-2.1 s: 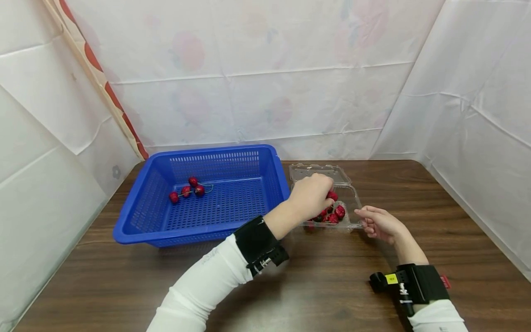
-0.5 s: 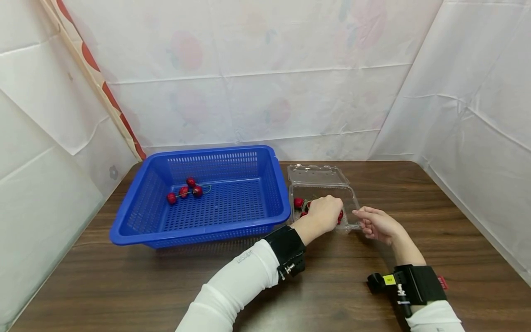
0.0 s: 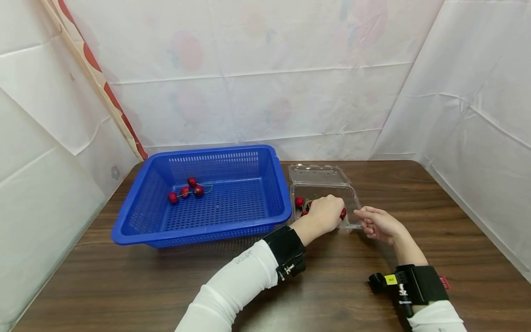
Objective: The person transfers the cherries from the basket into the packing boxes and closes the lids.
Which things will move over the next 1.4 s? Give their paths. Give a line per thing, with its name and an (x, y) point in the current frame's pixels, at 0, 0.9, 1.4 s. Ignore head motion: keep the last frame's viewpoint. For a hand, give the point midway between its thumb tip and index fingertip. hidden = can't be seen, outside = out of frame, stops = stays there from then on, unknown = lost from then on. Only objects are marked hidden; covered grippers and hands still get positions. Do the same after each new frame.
left hand: (332, 220) (331, 205) unknown

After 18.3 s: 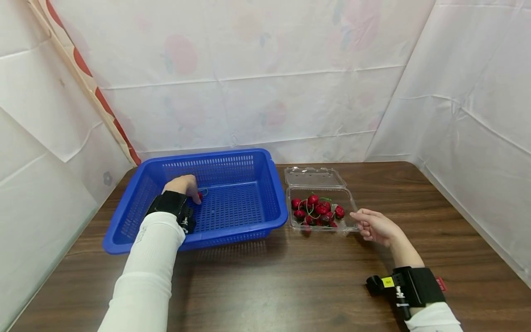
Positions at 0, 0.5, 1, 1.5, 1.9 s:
left hand: (190, 200) (187, 197) (187, 195) (190, 188) unknown

